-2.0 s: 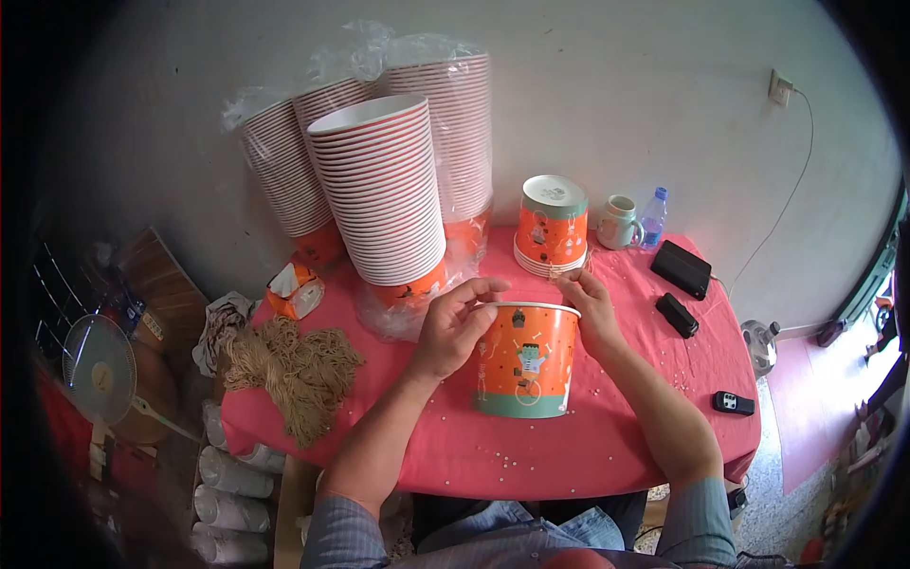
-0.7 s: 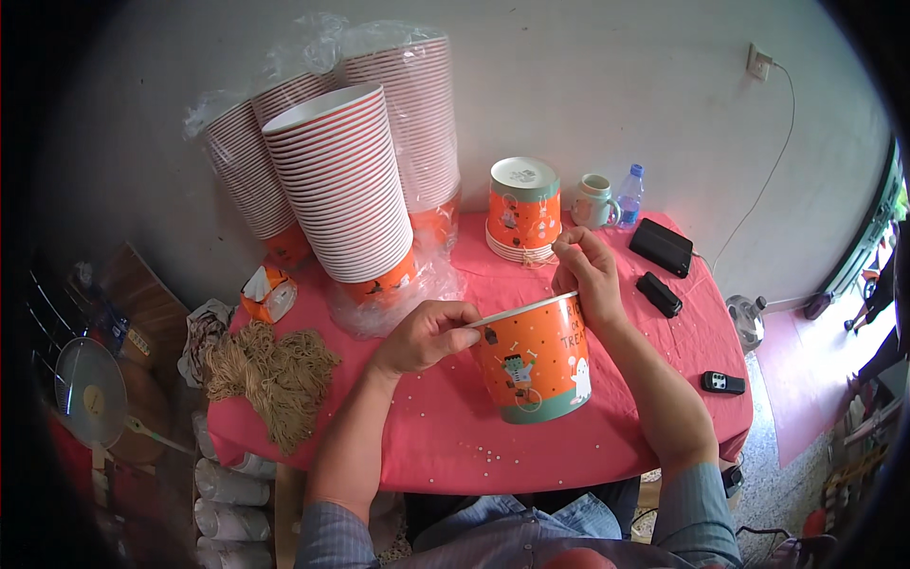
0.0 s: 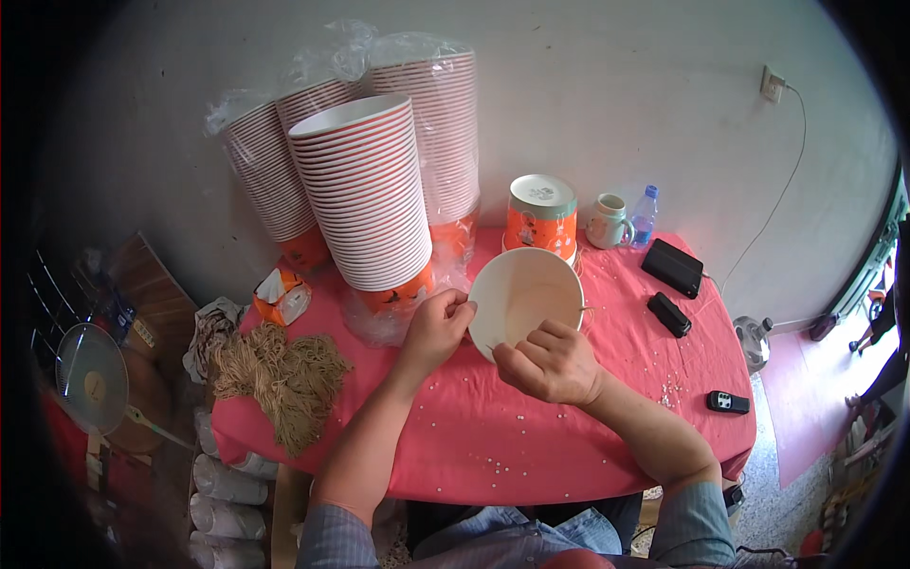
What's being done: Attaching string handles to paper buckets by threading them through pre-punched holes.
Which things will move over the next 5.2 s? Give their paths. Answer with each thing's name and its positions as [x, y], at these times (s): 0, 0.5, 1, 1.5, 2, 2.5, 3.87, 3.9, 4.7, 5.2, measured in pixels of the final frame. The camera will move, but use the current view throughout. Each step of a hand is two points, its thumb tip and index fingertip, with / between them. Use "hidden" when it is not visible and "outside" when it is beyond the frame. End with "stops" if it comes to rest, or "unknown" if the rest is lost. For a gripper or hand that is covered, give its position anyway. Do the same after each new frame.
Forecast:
orange printed paper bucket: [528, 306] [527, 310] [527, 310] [527, 309] [538, 299] [555, 308] [560, 314] [560, 313] [559, 319] [559, 322]
tan twine string: [584, 312] [573, 330] [567, 334] [567, 335] [592, 312] [611, 326] [615, 347] [612, 345] [529, 292] [533, 290]
left hand: [471, 301]/[472, 311] [476, 312]/[469, 311] [472, 310]/[464, 315] [470, 305]/[462, 313] [486, 313]/[491, 303] [497, 312]/[500, 302] [498, 319]/[505, 305] stops
right hand: [512, 354]/[508, 351] [504, 375]/[494, 367] [501, 378]/[490, 369] [501, 379]/[489, 370] [514, 351]/[517, 343] [519, 341]/[519, 330] [518, 345]/[524, 340] [519, 342]/[525, 337] [520, 324]/[527, 321] [525, 313]/[528, 309]

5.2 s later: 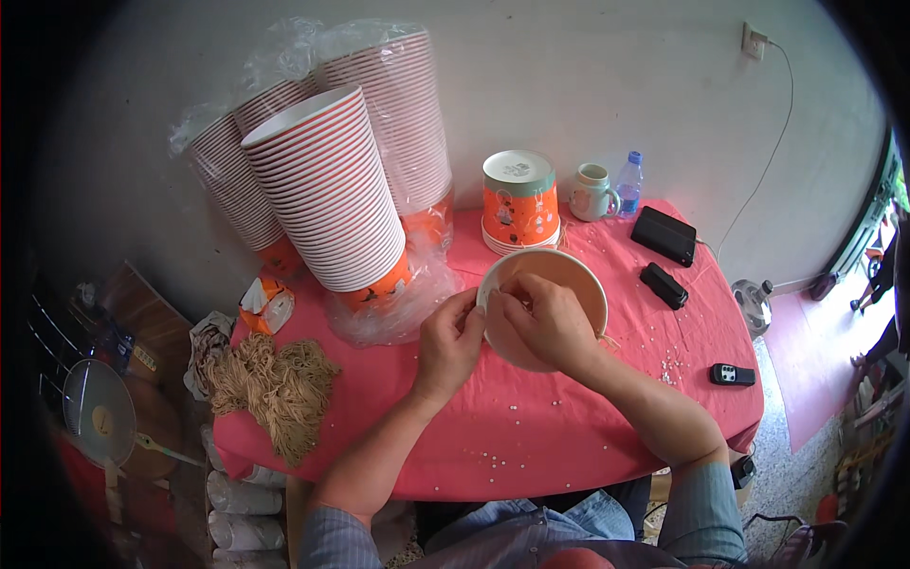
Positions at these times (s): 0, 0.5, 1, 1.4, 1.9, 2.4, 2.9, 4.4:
orange printed paper bucket: [543, 306] [545, 307] [548, 305] [554, 289] [551, 287] [552, 284] [548, 284] [520, 299]
tan twine string: [512, 275] [512, 276] [510, 276] [547, 283] [591, 293] [591, 285] [586, 285] [479, 302]
right hand: [505, 300]/[509, 296] [505, 300]/[505, 296] [504, 301]/[504, 295] [503, 303]/[504, 298] [501, 303]/[504, 300] [503, 296]/[508, 295] [500, 300]/[504, 300] [486, 306]/[482, 305]

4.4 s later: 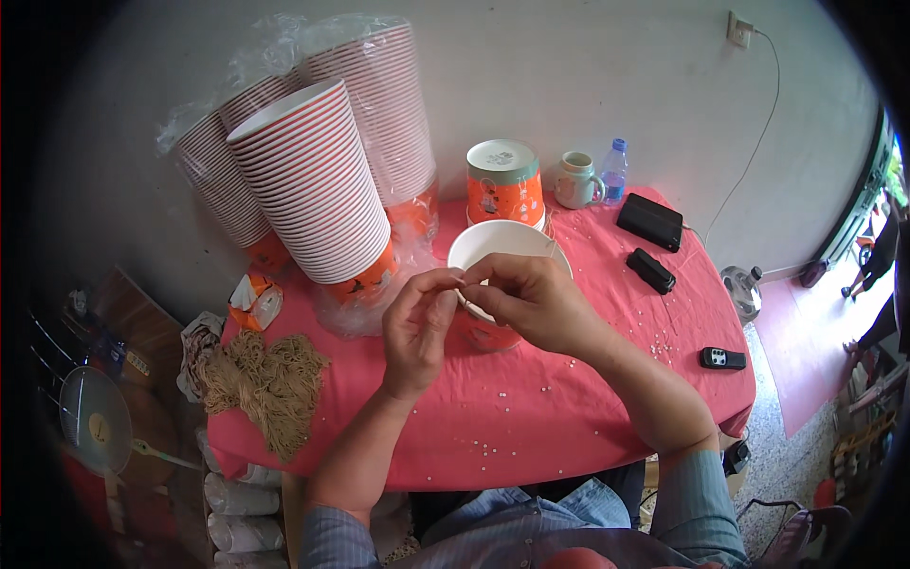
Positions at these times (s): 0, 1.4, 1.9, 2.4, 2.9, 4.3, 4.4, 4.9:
orange printed paper bucket: [505, 284] [537, 304] [530, 300] [519, 305] [537, 308] stops
tan twine string: [464, 289] [509, 274] [495, 270] [498, 259] [486, 276] [495, 284] stops
left hand: [456, 299]/[459, 279] [479, 278]/[488, 287] [489, 276]/[496, 284] [476, 270]/[476, 275] [490, 279]/[498, 280] [494, 280]/[509, 286] [496, 282]/[509, 285] [488, 277]/[497, 274]
right hand: [471, 293]/[467, 292] [528, 239]/[533, 228] [513, 268]/[513, 268] [538, 254]/[537, 248] [503, 279]/[495, 269] [502, 275]/[498, 275] [504, 272]/[497, 275] [509, 291]/[506, 285]

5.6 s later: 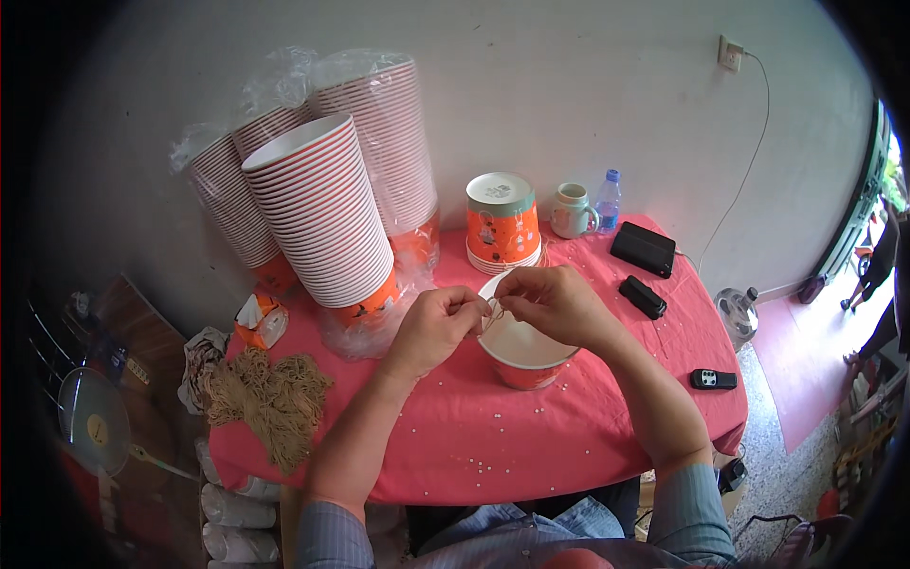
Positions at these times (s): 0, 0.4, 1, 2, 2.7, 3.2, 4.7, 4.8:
tan twine string: [493, 310] [499, 317] [503, 321] [509, 332] [496, 323] [494, 309] [509, 302] [501, 301]
left hand: [483, 305]/[489, 314] [495, 317]/[498, 324] [494, 319]/[496, 324] [500, 341]/[497, 329] [489, 324]/[493, 321] [488, 308]/[495, 305] stops
right hand: [511, 303]/[503, 295] [509, 306]/[501, 303] [506, 311]/[495, 311] [515, 320]/[506, 314] [512, 332]/[508, 325] [507, 333]/[503, 320] [520, 306]/[509, 295] [515, 304]/[507, 294]

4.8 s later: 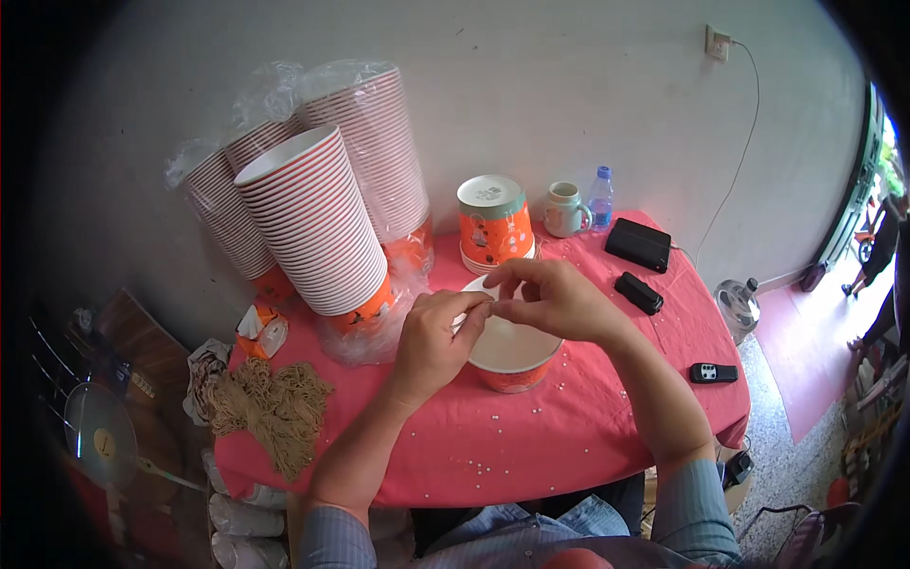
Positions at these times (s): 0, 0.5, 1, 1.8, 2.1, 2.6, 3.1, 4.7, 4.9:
orange printed paper bucket: [512, 337] [517, 330] [520, 319] [524, 321] [533, 322] [526, 321] [501, 306] [514, 189] [512, 167]
tan twine string: [492, 303] [511, 263] [522, 278] [515, 265] [520, 259] [514, 266] [501, 296] [461, 227] [470, 228]
left hand: [486, 309]/[486, 302] [466, 297]/[463, 292] [466, 297]/[478, 295] [474, 311]/[484, 315] [476, 315]/[481, 314] [476, 312]/[484, 309] [471, 298]/[471, 286] [421, 318]/[418, 305] [423, 322]/[419, 306]
right hand: [506, 305]/[497, 296] [546, 248]/[545, 255] [544, 260]/[531, 245] [541, 252]/[521, 248] [544, 245]/[525, 248] [547, 248]/[530, 246] [544, 297]/[525, 277] [591, 197]/[570, 199] [586, 162]/[576, 170]

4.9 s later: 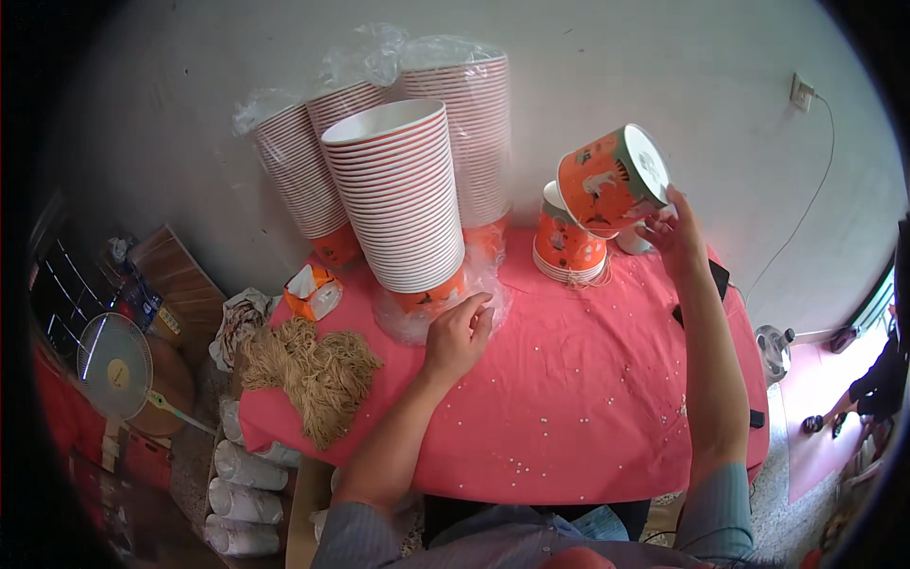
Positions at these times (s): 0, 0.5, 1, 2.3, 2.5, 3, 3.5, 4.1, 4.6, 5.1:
orange printed paper bucket: [613, 181] [583, 187] [574, 209] [570, 226] stops
tan twine string: [563, 233] [571, 235] [569, 254] hidden hidden hidden hidden hidden hidden hidden
orange printed paper bucket: [384, 129] [384, 129] [384, 129] [384, 129] [381, 128] [376, 126] [364, 92] [518, 372] [529, 354] [546, 356]
left hand: [491, 314]/[489, 297] [500, 321]/[499, 306] [503, 326]/[505, 313] [497, 324]/[501, 311] [421, 280]/[417, 259] [362, 179]/[360, 141] [351, 176]/[357, 141] [322, 339]/[323, 334] [340, 334]/[339, 333] [447, 321]/[447, 312]
right hand: [673, 188]/[661, 193] [622, 164]/[617, 174] [610, 180]/[605, 192] [542, 171]/[550, 162] [442, 128]/[437, 121] [409, 130]/[411, 131] [379, 65]/[390, 52] [572, 361]/[567, 346] [596, 352]/[583, 336] [586, 359]/[570, 345]

